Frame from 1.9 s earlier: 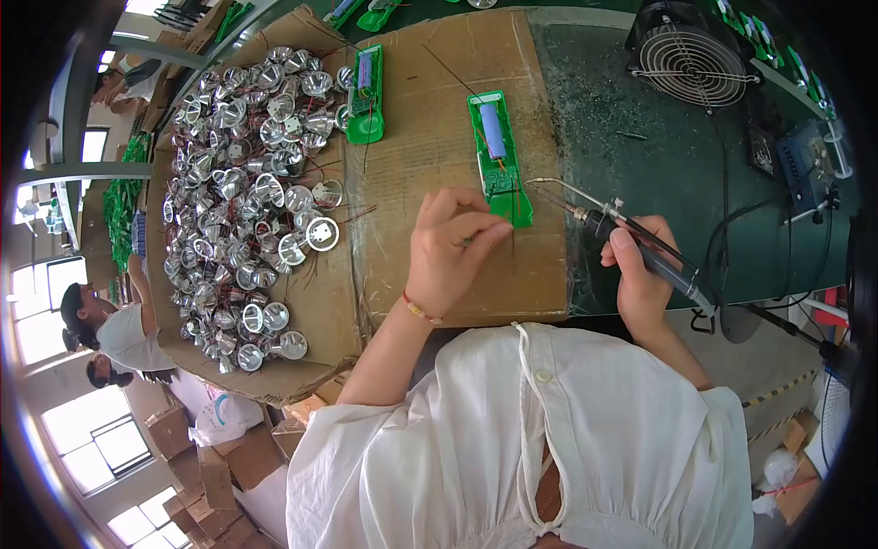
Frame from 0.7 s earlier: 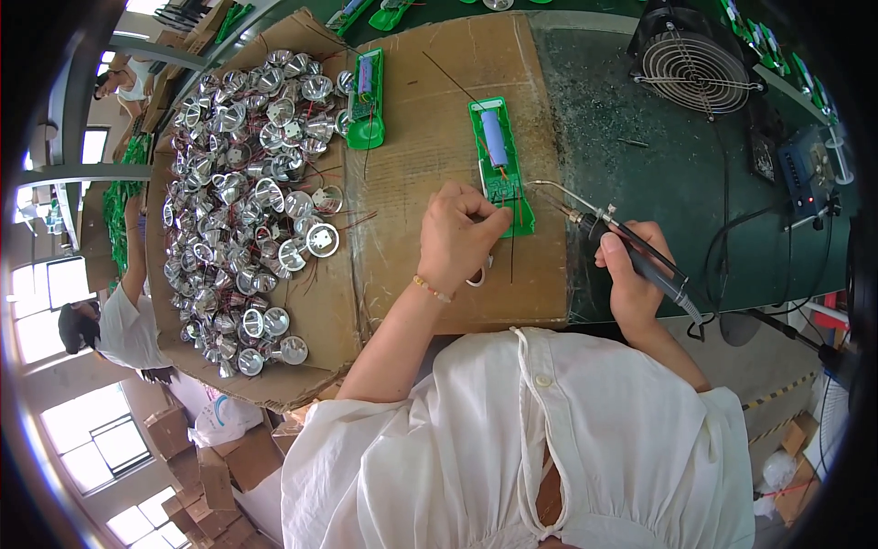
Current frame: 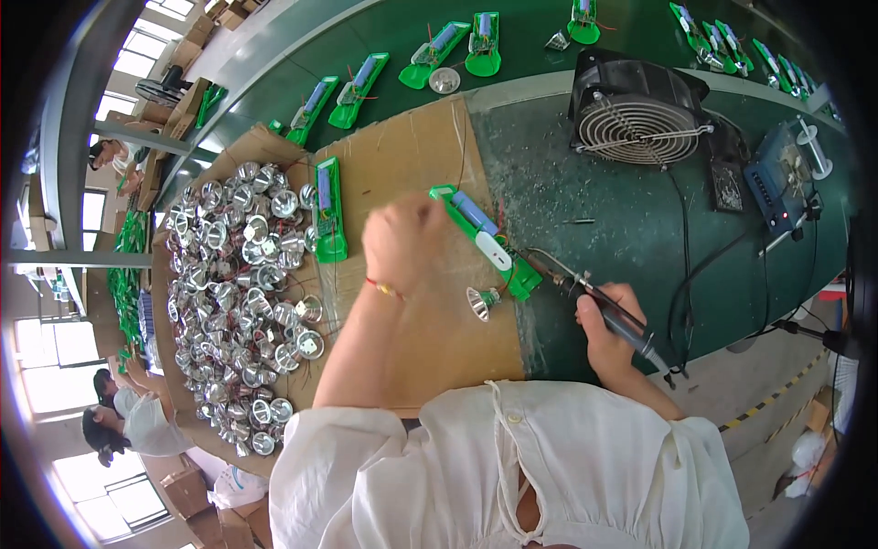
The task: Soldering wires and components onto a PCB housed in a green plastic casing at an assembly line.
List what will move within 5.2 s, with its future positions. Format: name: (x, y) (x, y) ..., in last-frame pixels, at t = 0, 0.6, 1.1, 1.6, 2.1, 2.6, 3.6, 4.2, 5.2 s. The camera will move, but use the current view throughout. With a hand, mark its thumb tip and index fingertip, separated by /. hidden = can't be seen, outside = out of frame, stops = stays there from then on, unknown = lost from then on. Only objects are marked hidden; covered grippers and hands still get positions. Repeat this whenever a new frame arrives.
soldering iron with solder feeder: (610, 316) (616, 303) (588, 314) (601, 317) (611, 278) (619, 279) (623, 294) (554, 353) (550, 356)
green casing with battery and PCB: (484, 242) (474, 235) (502, 38) (502, 38) (502, 38) (502, 38) (502, 38) hidden hidden
green casing with battery and PCB: (434, 55) (434, 55) (411, 63) (389, 73) (440, 293) stops
silver reflector with wires: (481, 302) (505, 62) (505, 62) (505, 62) (505, 62) (505, 62) (505, 62) hidden hidden
silver reflector with wires: (310, 344) (310, 344) (310, 344) (310, 344) (310, 344) (284, 314) (340, 323) stops
left hand: (442, 200)/(429, 215) (472, 213)/(463, 170) (518, 8)/outside (404, 63)/(377, 50) (423, 292)/(384, 258) (328, 311)/(324, 307) (426, 322)/(426, 324) (440, 328)/(438, 330) (440, 327)/(437, 329)
right hand: (583, 297)/(593, 294) (593, 288)/(602, 274) (567, 308)/(582, 296) (575, 301)/(587, 288) (591, 266)/(593, 256) (589, 263)/(591, 256) (593, 272)/(598, 263) (520, 344)/(534, 339) (524, 345)/(537, 341)

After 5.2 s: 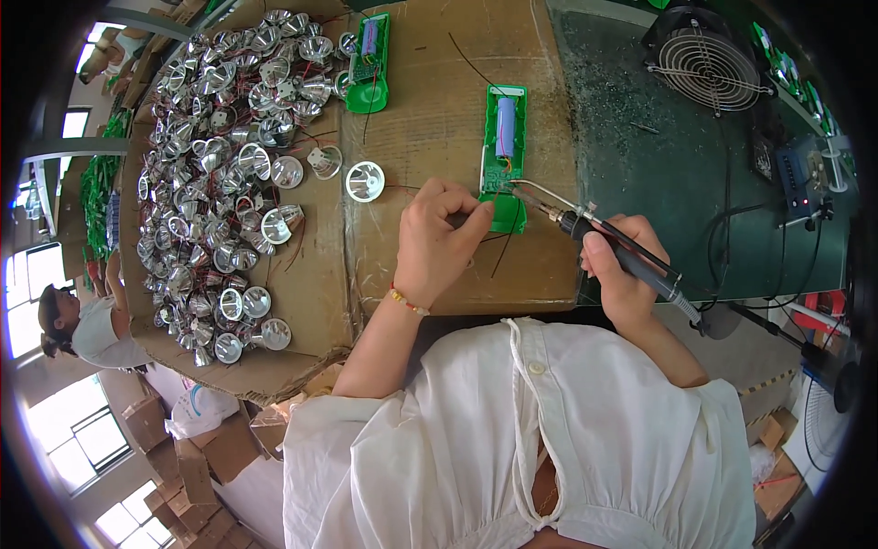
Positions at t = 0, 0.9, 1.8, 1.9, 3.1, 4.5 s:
right hand: (592, 233)/(602, 233) (607, 232)/(614, 230) (581, 236)/(593, 233) (581, 235)/(593, 232) (595, 241)/(605, 232) (572, 220)/(584, 220)

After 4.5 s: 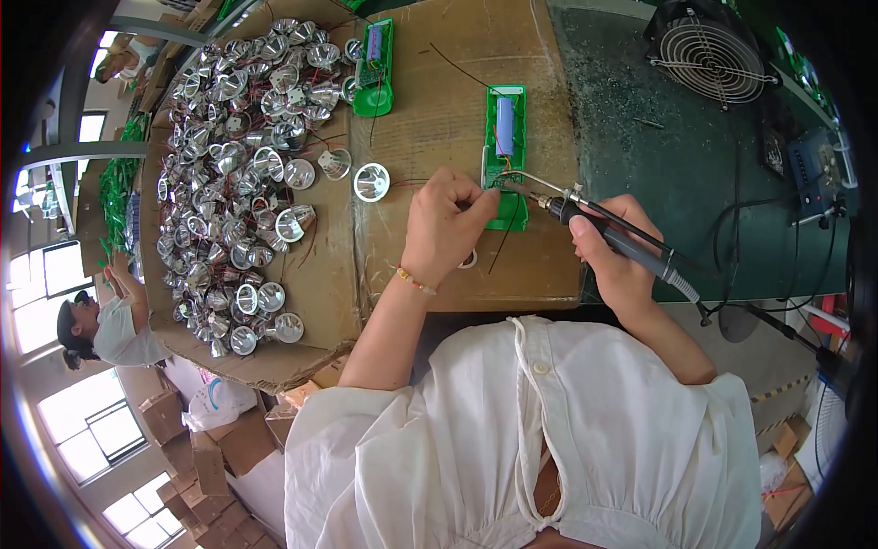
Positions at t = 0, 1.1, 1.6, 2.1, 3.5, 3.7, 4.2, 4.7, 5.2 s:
soldering iron with solder feeder: (613, 239) (668, 231) (657, 232) (675, 217) (623, 232) (636, 236) (620, 236) (628, 245) (645, 247)
green casing with battery and PCB: (505, 156) (597, 15) outside stops
green casing with battery and PCB: hidden outside outside (510, 156) stops
silver reflector with wires: (468, 258) (565, 77) outside stops
silver reflector with wires: (370, 181) (370, 181) (370, 181) (370, 181) hidden hidden hidden hidden (466, 230)
left hand: (492, 193)/(481, 204) (551, 43)/(543, 51) outside (451, 204)/(434, 201) (495, 189)/(486, 200) (493, 188)/(482, 199) (495, 185)/(482, 194) (495, 185)/(485, 197) (501, 216)/(492, 206)
right hand: (574, 217)/(586, 217) (635, 205)/(644, 202) (625, 211)/(636, 207) (649, 190)/(653, 188) (586, 216)/(597, 216) (602, 217)/(610, 215) (586, 216)/(593, 215) (595, 222)/(602, 217) (616, 224)/(622, 221)

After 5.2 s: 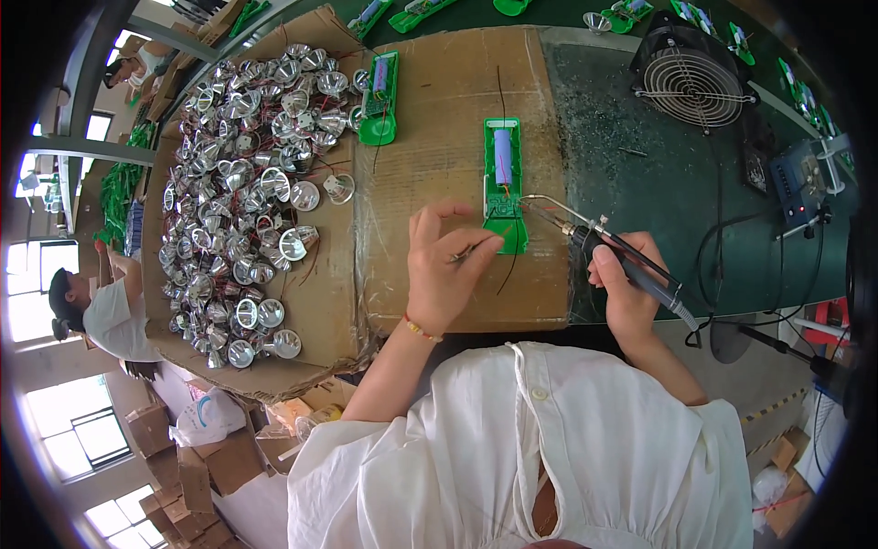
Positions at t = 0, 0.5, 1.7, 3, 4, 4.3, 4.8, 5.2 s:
soldering iron with solder feeder: (628, 268) (608, 273) (651, 252) (657, 244) (661, 226) (660, 235) (624, 249) (603, 247)
green casing with battery and PCB: (503, 185) (503, 185) (560, 92) (615, 8) stops
silver reflector with wires: (461, 254) hidden (528, 152) (592, 17) stops
silver reflector with wires: hidden hidden hidden hidden (391, 154) (365, 150) (447, 240) hidden
silver reflector with wires: (338, 188) (338, 188) (338, 188) hidden (362, 183) (358, 176) stops
left hand: (494, 242)/(486, 233) (495, 226)/(489, 230) (522, 137)/(516, 142) (414, 189)/(401, 182) (379, 189)/(356, 170) (347, 164)/(350, 165) (455, 197)/(457, 190) (479, 202)/(475, 206)
right hand: (600, 248)/(607, 245) (577, 256)/(588, 254) (625, 230)/(634, 228) (632, 217)/(634, 218) (641, 207)/(645, 206) (639, 212)/(642, 212) (594, 241)/(606, 223) (571, 233)/(584, 227)

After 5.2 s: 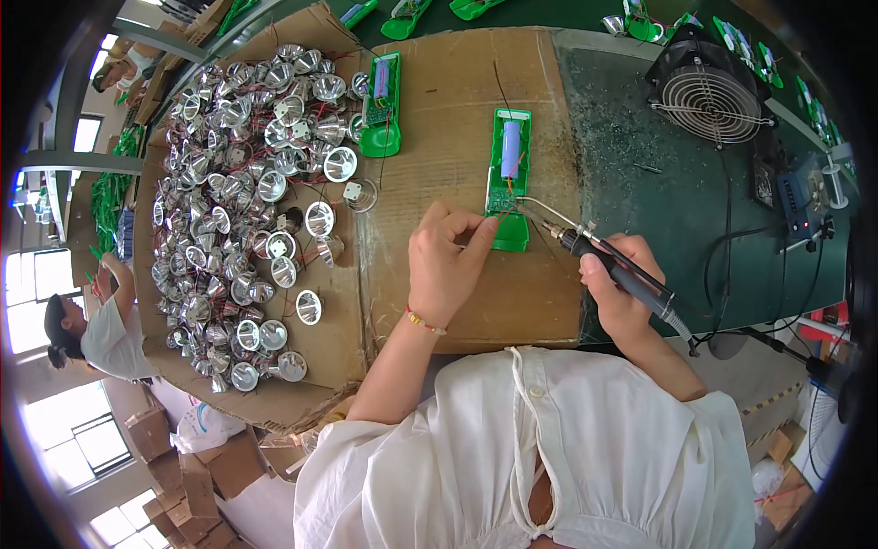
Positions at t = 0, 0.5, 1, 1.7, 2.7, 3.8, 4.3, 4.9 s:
soldering iron with solder feeder: (617, 270) (622, 270) (612, 259) (620, 261) (650, 259) (666, 246) (665, 242) (658, 269)
green casing with battery and PCB: (473, 7) hidden hidden hidden outside (524, 89) (505, 197) (505, 197)
left hand: (490, 219)/(484, 222) (494, 218)/(485, 223) (492, 214)/(484, 223) (489, 209)/(479, 219) (501, 16)/outside (530, 140)/(501, 123) (367, 183)/(347, 190) (458, 230)/(450, 228)
right hand: (586, 256)/(599, 249) (588, 254)/(600, 253) (583, 245)/(593, 242) (594, 247)/(601, 246) (620, 241)/(630, 237) (639, 221)/(645, 219) (645, 216)/(649, 214) (637, 249)/(643, 243)

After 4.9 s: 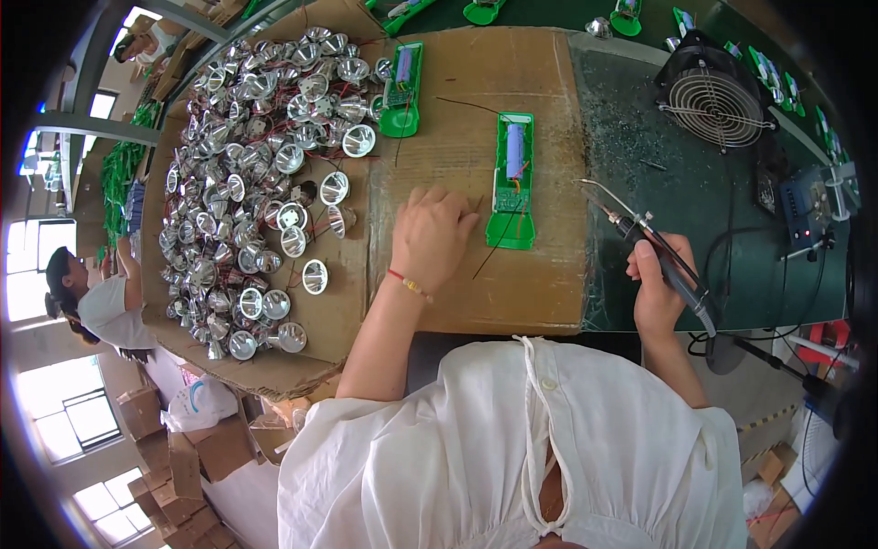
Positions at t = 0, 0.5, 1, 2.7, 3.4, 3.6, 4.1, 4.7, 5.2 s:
soldering iron with solder feeder: (661, 261) (624, 273) (616, 262) (622, 271) (636, 268) (637, 268) (656, 268) (668, 263) (626, 269)
left hand: (469, 213)/(461, 212) (498, 216)/(488, 220) (502, 211)/(493, 221) (513, 227)/(505, 231) (512, 226)/(504, 229) (512, 226)/(504, 229) (510, 230)/(501, 230) (493, 220)/(487, 218) (515, 225)/(507, 229)
right hand: (641, 240)/(647, 236) (592, 256)/(606, 250) (587, 245)/(597, 245) (596, 252)/(607, 252) (612, 248)/(618, 245) (613, 248)/(619, 245) (634, 245)/(640, 240) (642, 243)/(651, 240) (598, 255)/(610, 250)

